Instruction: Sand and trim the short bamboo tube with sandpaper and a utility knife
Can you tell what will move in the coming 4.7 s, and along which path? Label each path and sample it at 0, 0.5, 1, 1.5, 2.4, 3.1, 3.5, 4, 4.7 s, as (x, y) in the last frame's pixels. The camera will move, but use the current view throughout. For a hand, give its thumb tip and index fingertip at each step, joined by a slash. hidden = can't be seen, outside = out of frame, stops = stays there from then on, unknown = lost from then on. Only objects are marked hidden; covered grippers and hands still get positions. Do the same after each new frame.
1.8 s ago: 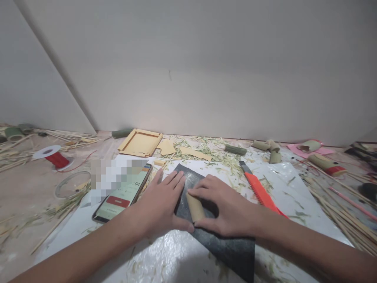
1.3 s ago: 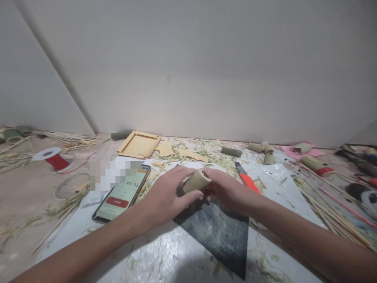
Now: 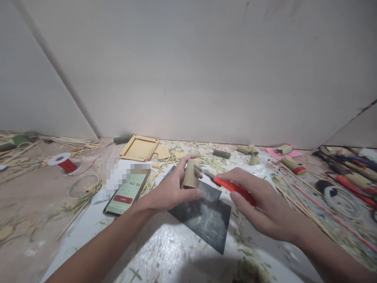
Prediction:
orange utility knife: (227, 186) (217, 195) (219, 190) (216, 196) (217, 195) (217, 189) (219, 181) (216, 195) (216, 194)
left hand: (207, 195)/(200, 157) (210, 203)/(199, 163) (210, 193)/(199, 171) (210, 205)/(198, 169) (211, 201)/(199, 171) (210, 191)/(196, 176) (205, 184)/(193, 172) (211, 200)/(199, 168) (211, 199)/(197, 175)
right hand: (233, 192)/(217, 178) (222, 204)/(203, 200) (223, 200)/(204, 192) (221, 205)/(202, 200) (220, 203)/(204, 196) (220, 198)/(205, 189) (222, 190)/(209, 176) (220, 202)/(203, 195) (221, 200)/(203, 196)

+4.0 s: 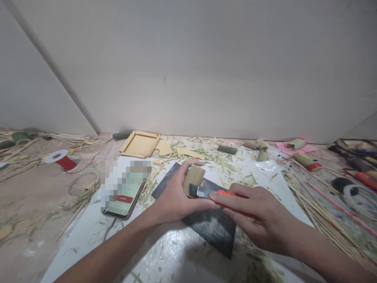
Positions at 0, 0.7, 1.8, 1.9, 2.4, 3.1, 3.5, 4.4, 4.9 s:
orange utility knife: (224, 197) (223, 196) (221, 198) (221, 198) (225, 192) (224, 194) (224, 192) (227, 190) (222, 197)
left hand: (219, 204)/(204, 167) (219, 203)/(201, 175) (217, 211)/(204, 170) (217, 211)/(204, 172) (217, 196)/(202, 176) (218, 202)/(204, 169) (217, 199)/(202, 177) (218, 202)/(203, 171) (217, 206)/(202, 174)
right hand: (228, 205)/(209, 197) (229, 203)/(208, 199) (229, 206)/(208, 202) (229, 206)/(208, 202) (228, 201)/(210, 193) (229, 205)/(210, 195) (230, 202)/(210, 195) (233, 196)/(214, 185) (227, 206)/(208, 200)

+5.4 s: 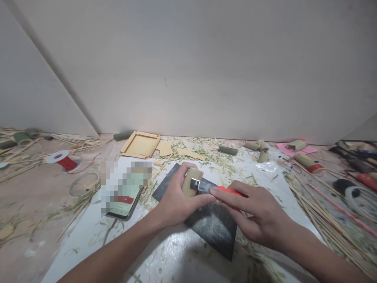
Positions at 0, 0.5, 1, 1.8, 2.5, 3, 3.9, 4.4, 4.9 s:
orange utility knife: (224, 191) (233, 185) (225, 191) (224, 199) (227, 193) (225, 198) (232, 179) (227, 197) (226, 194)
left hand: (217, 196)/(200, 176) (219, 200)/(202, 174) (215, 194)/(199, 176) (218, 210)/(204, 172) (217, 199)/(201, 175) (221, 205)/(203, 174) (213, 189)/(197, 176) (218, 202)/(202, 177) (218, 197)/(199, 177)
right hand: (228, 202)/(210, 193) (236, 190)/(220, 178) (227, 203)/(210, 192) (229, 210)/(209, 202) (230, 205)/(212, 194) (230, 208)/(211, 197) (236, 191)/(221, 176) (231, 208)/(211, 197) (231, 206)/(213, 196)

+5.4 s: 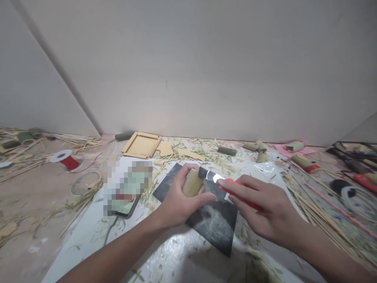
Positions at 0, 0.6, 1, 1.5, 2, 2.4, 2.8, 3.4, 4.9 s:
orange utility knife: (230, 186) (231, 180) (227, 189) (227, 189) (226, 191) (230, 185) (225, 195) (223, 198) (226, 195)
left hand: (218, 196)/(201, 178) (216, 189)/(200, 177) (212, 188)/(198, 174) (212, 186)/(195, 178) (208, 180)/(201, 172) (194, 164)/(208, 172) (217, 204)/(204, 162) (217, 205)/(204, 170) (218, 199)/(204, 169)
right hand: (235, 194)/(218, 182) (236, 193)/(219, 179) (232, 200)/(214, 190) (230, 200)/(212, 187) (231, 200)/(212, 187) (234, 193)/(218, 179) (229, 203)/(210, 191) (228, 207)/(210, 198) (231, 205)/(211, 194)

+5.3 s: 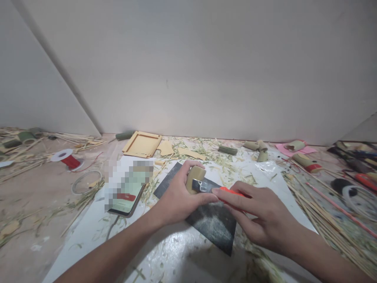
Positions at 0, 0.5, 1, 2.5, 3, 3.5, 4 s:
orange utility knife: (226, 192) (228, 186) (226, 192) (230, 176) (227, 192) (228, 186) (225, 192)
left hand: (219, 196)/(204, 172) (216, 187)/(202, 171) (219, 194)/(203, 174) (210, 182)/(197, 171) (216, 190)/(202, 168) (212, 186)/(203, 179) (219, 197)/(204, 173)
right hand: (231, 203)/(212, 194) (232, 198)/(214, 185) (231, 203)/(213, 195) (231, 189)/(218, 174) (232, 198)/(214, 185) (232, 196)/(215, 182) (230, 201)/(212, 189)

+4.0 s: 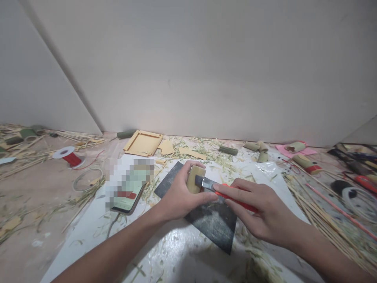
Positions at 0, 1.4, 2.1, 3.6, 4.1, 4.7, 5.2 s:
short pale bamboo tube: (196, 179) (195, 179) (193, 178) (194, 180) (196, 177) (184, 209) (190, 238)
orange utility knife: (226, 191) (226, 189) (227, 186) (226, 187) (241, 174) (218, 223) (218, 272)
left hand: (220, 195)/(206, 172) (219, 189)/(203, 176) (214, 183)/(200, 175) (217, 188)/(203, 176) (209, 170)/(204, 172) (205, 237)/(195, 184) outside/(203, 215)
right hand: (231, 200)/(213, 187) (228, 199)/(211, 190) (229, 194)/(215, 180) (228, 199)/(213, 186) (234, 180)/(229, 165) (218, 231)/(198, 208) outside/(199, 256)

